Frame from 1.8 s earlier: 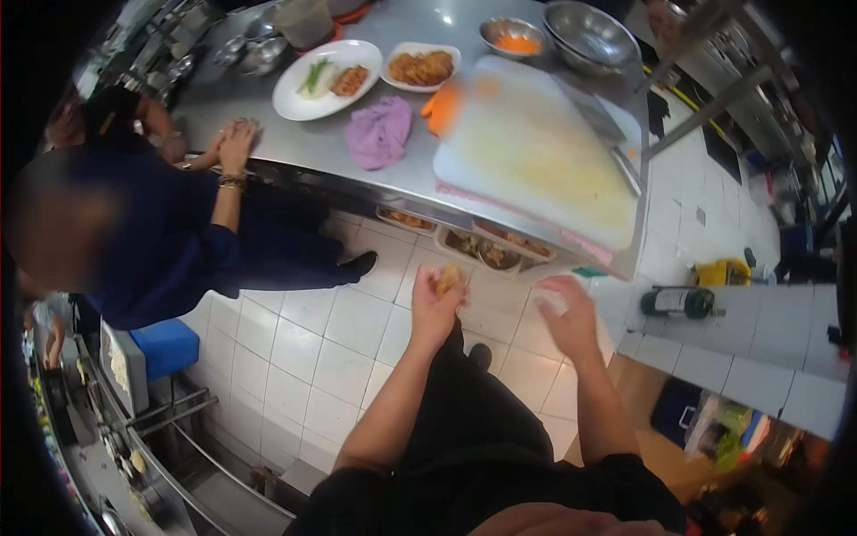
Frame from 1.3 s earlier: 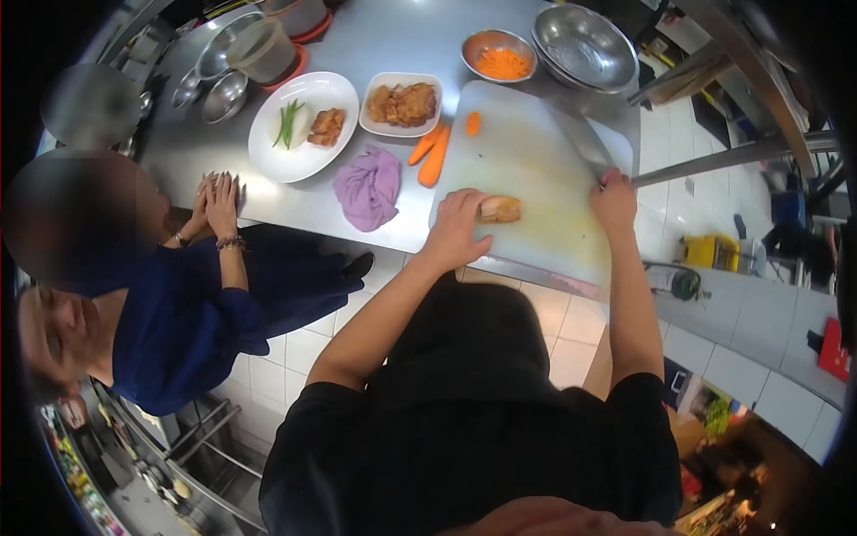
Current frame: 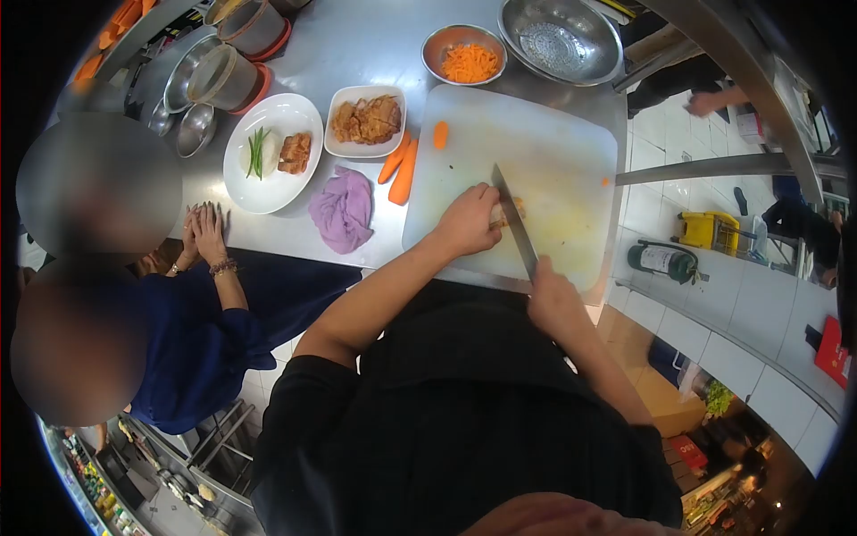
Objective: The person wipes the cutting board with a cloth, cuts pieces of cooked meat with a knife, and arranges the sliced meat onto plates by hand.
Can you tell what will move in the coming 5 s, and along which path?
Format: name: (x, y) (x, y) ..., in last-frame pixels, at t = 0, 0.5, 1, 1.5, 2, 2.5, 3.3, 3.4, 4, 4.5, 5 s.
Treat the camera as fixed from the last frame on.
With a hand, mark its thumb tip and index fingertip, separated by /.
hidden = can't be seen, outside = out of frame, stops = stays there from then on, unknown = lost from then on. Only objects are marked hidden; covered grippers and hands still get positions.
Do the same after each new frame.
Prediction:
oblong piece of cooked meat: (509, 212) (504, 207) (505, 203) (513, 205) hidden hidden (524, 14) (507, 44) (485, 199) stops
steel cleaver knife: (516, 225) (506, 221) (566, 193) (553, 173) stops
left hand: (495, 229)/(495, 202) (487, 229)/(485, 203) (494, 222)/(491, 192) (507, 220)/(509, 192) (524, 174)/(536, 132) (354, 214)/(331, 201) (332, 203)/(328, 201) (331, 204)/(326, 201) (373, 144)/(394, 99) (377, 135)/(394, 102) (380, 136)/(394, 104)
right hand: (535, 279)/(537, 261) (533, 283)/(533, 264) (572, 256)/(578, 236) (534, 213)/(538, 188) (515, 165)/(510, 150) outside (516, 1)/(519, 0) (501, 46)/(504, 39) (476, 207)/(478, 192) stops

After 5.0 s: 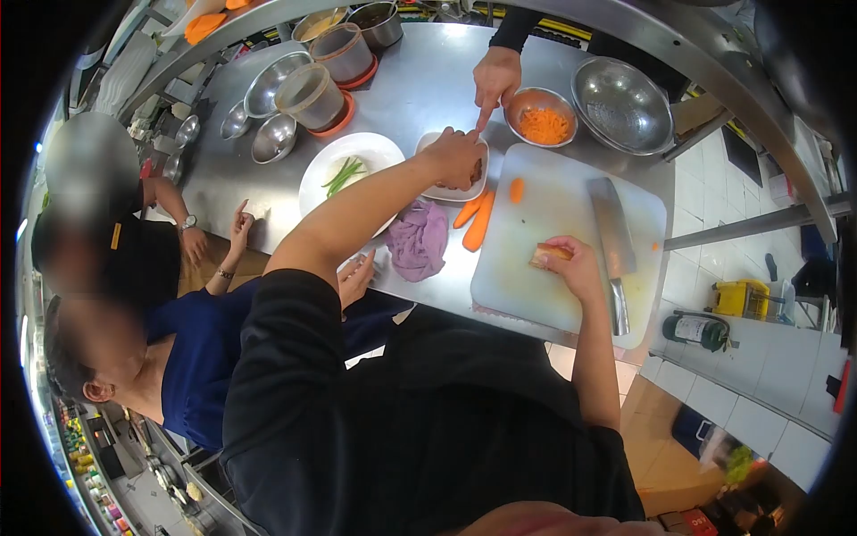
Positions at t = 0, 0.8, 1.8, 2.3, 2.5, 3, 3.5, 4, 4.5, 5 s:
oblong piece of cooked meat: (550, 256) (547, 255) (547, 259) (547, 258) (547, 258) (548, 256) (557, 209) (565, 106) (559, 80) hidden
golden-brown chunk of sliced meat: hidden (382, 141) (371, 189) (367, 209) (336, 205) stops
left hand: (462, 182)/(477, 155) (382, 166)/(378, 130) (373, 195)/(335, 202) (373, 190)/(327, 198) (344, 153)/(305, 164) (429, 253)/(416, 246) (428, 256)/(421, 253) (428, 256)/(420, 252) (428, 255)/(420, 252) (423, 243)/(412, 234)
right hand: (544, 259)/(547, 246) (544, 256)/(545, 244) (544, 258)/(540, 247) (543, 258)/(540, 248) (542, 256)/(539, 246) (542, 255)/(539, 244) (557, 208)/(555, 195) (560, 109)/(563, 98) (550, 72)/(557, 67) (566, 186)/(569, 184)

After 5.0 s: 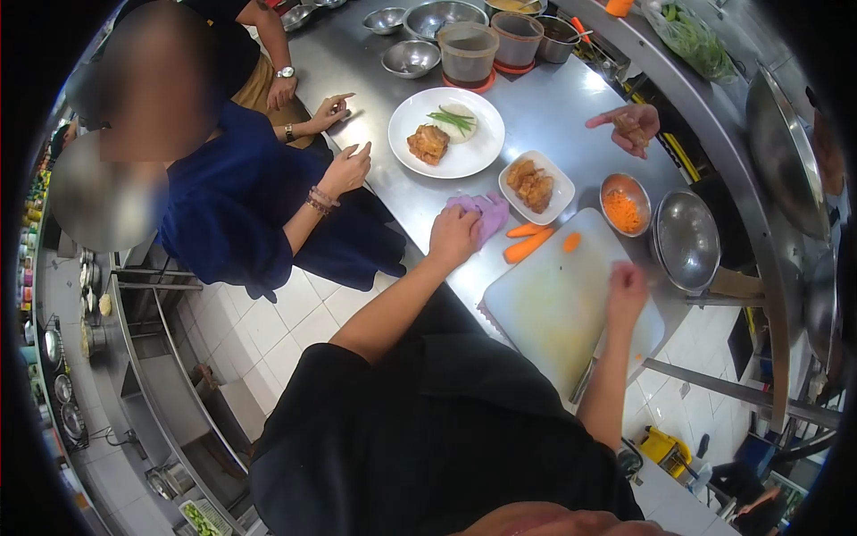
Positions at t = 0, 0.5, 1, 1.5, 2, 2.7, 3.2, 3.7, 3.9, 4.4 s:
golden-brown chunk of sliced meat: (428, 143) (428, 143) (428, 143) (432, 138) (426, 131) (413, 134) (414, 136) (455, 136) (539, 237) (560, 299)
left hand: (480, 228)/(476, 215) (487, 224)/(485, 219) (470, 172)/(464, 158) (429, 128)/(422, 104) (466, 185)/(467, 167) (436, 241)/(440, 228) (426, 233)/(430, 221) (432, 224)/(435, 209) (477, 245)/(483, 230) (537, 301)/(563, 282)
right hand: (615, 265)/(617, 266) (556, 301)/(559, 300) (557, 300)/(560, 297) (546, 251)/(553, 245) (525, 206)/(529, 193) (420, 153)/(427, 116) (421, 149)/(430, 125) (454, 165)/(465, 136) (528, 259)/(540, 228) (552, 323)/(580, 288)

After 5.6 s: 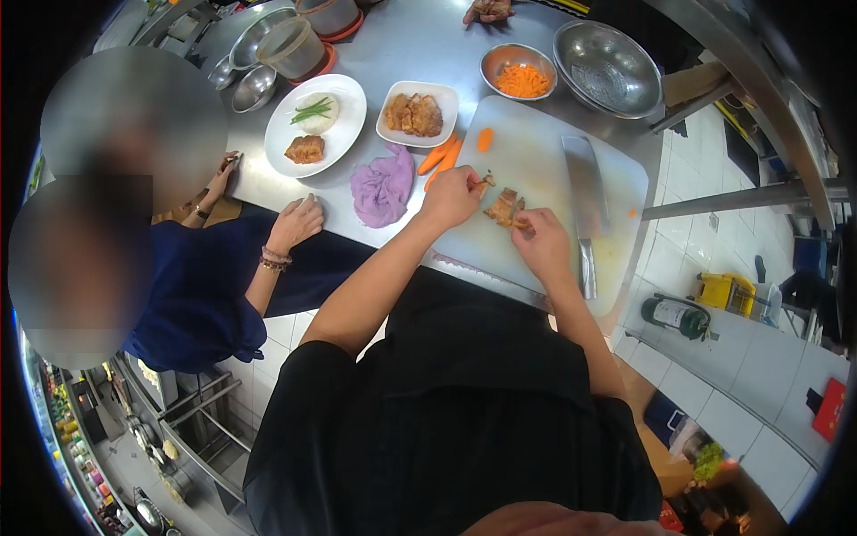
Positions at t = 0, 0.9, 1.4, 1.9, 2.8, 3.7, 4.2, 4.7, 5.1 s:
golden-brown chunk of sliced meat: (503, 208) (497, 213) (497, 213) (497, 213) (497, 213) (497, 213) (504, 192) (496, 191) (489, 196)
thin slice of cooked meat: (483, 182) (348, 146) (265, 133) (287, 149) (289, 145) hidden hidden hidden hidden
thin slice of cooked meat: (518, 218) (510, 181) (333, 131) (320, 151) (317, 154) hidden hidden hidden hidden
left hand: (480, 190)/(473, 184) (337, 161)/(337, 150) (263, 137)/(260, 136) (281, 152)/(281, 148) (299, 161)/(287, 138) (395, 205)/(391, 176) (490, 202)/(490, 193) (491, 203)/(491, 192) (486, 215)/(486, 189)
right hand: (514, 231)/(519, 217) (511, 196)/(517, 184) (341, 137)/(344, 127) (326, 149)/(327, 144) (323, 152)/(321, 151) (488, 173)/(490, 163) (504, 204)/(510, 181) stops

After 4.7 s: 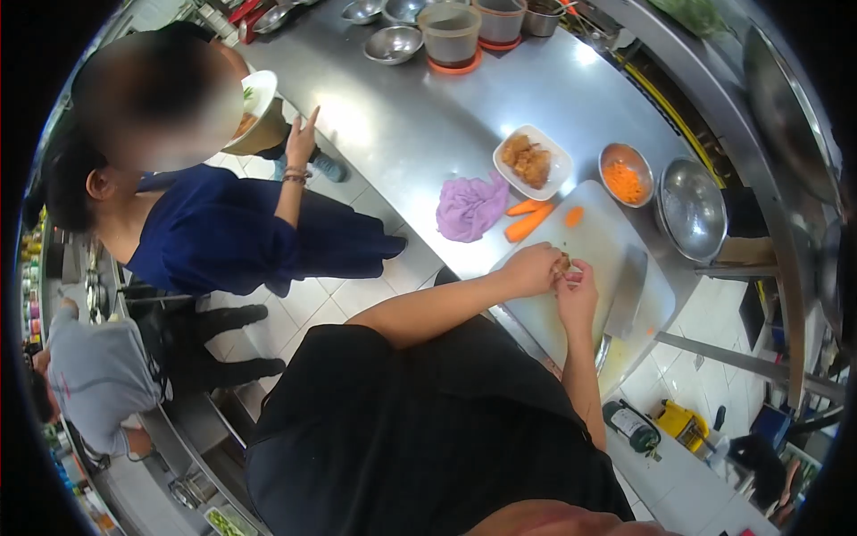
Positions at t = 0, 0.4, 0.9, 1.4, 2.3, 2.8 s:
left hand: (554, 275)/(558, 266) (546, 284)/(557, 262) (542, 288)/(556, 263) (544, 288)/(561, 263) (478, 210)/(477, 187) (484, 216)/(482, 187)
right hand: (560, 279)/(575, 263) (562, 276)/(576, 262) (569, 279)/(579, 267) (570, 281)/(582, 268) (573, 279)/(584, 270) (554, 262)/(582, 259)

